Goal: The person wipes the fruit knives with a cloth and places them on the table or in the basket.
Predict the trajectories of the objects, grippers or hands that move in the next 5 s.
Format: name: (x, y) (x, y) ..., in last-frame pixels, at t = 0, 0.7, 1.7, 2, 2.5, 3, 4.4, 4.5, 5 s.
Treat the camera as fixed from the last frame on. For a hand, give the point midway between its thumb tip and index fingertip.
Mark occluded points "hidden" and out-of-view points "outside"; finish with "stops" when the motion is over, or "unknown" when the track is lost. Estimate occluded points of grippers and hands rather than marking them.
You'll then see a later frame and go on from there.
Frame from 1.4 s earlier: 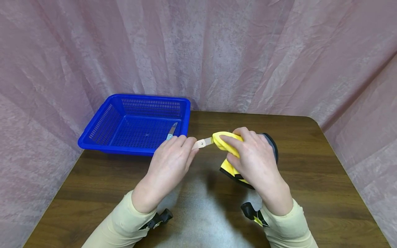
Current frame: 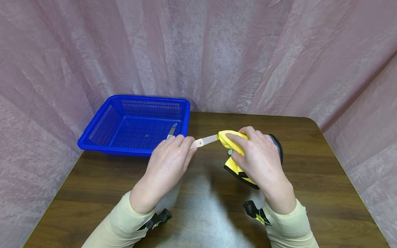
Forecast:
yellow cloth with black trim: (240, 154) (243, 154) (246, 154) (246, 153) (240, 154) (232, 158) (230, 159) (231, 159) (233, 158)
right hand: (229, 143) (230, 142) (235, 141) (236, 140) (228, 143) (220, 148) (218, 149) (219, 148) (222, 147)

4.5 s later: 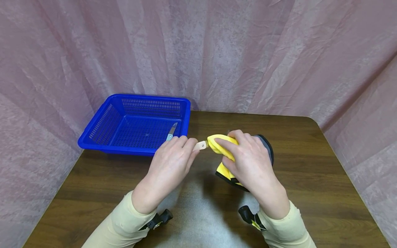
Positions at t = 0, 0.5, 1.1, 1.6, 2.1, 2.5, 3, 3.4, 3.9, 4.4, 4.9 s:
fruit knife with pale pink handle: (203, 145) (203, 145) (203, 144) (202, 143) (201, 143) (201, 143) (200, 142) (200, 141) (197, 140) (184, 138) (166, 129)
yellow cloth with black trim: (231, 158) (234, 157) (237, 156) (238, 155) (240, 154) (241, 154) (244, 154) (246, 153) (246, 154) (242, 156) (235, 159)
left hand: (195, 147) (194, 147) (194, 146) (193, 146) (193, 146) (192, 145) (192, 144) (191, 144) (188, 145) (176, 145) (159, 139)
right hand: (219, 148) (222, 146) (225, 144) (228, 143) (229, 143) (230, 143) (233, 142) (236, 140) (236, 141) (231, 143) (225, 146)

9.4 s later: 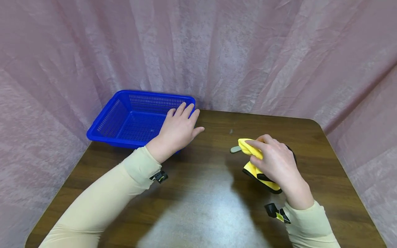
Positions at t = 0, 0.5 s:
left hand: (199, 119) (212, 125)

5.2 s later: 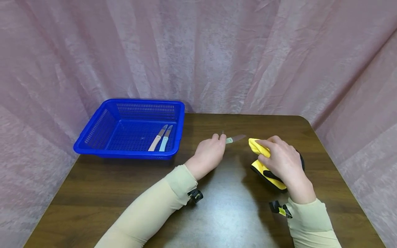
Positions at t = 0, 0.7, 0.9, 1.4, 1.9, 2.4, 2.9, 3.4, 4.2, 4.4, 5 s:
yellow cloth with black trim: (267, 161) (256, 157) (253, 156) (245, 155) (236, 153) (232, 151) (230, 152) (227, 155) (226, 155) (227, 155) (230, 154)
fruit knife with green handle: (231, 140) (215, 138) (211, 139) (205, 140) stops
left hand: (219, 143) (204, 143) (201, 144) (193, 144) (190, 144) (190, 142) (191, 142) stops
right hand: (257, 148) (247, 144) (243, 143) (235, 142) (226, 141) (222, 139) (220, 141) (217, 143) (216, 144) (217, 144) (219, 143)

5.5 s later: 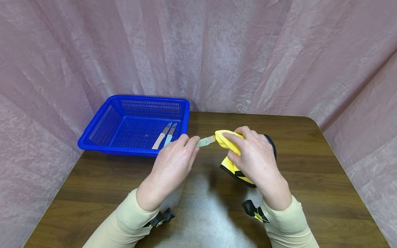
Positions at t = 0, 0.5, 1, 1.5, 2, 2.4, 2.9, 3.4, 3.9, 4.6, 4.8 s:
yellow cloth with black trim: (236, 155) (239, 154) (240, 153) (242, 153) (244, 152) (247, 152) (241, 153) (234, 156) (231, 158) stops
right hand: (227, 143) (229, 142) (231, 140) (233, 139) (235, 139) (237, 138) (232, 139) (224, 144) (220, 147) stops

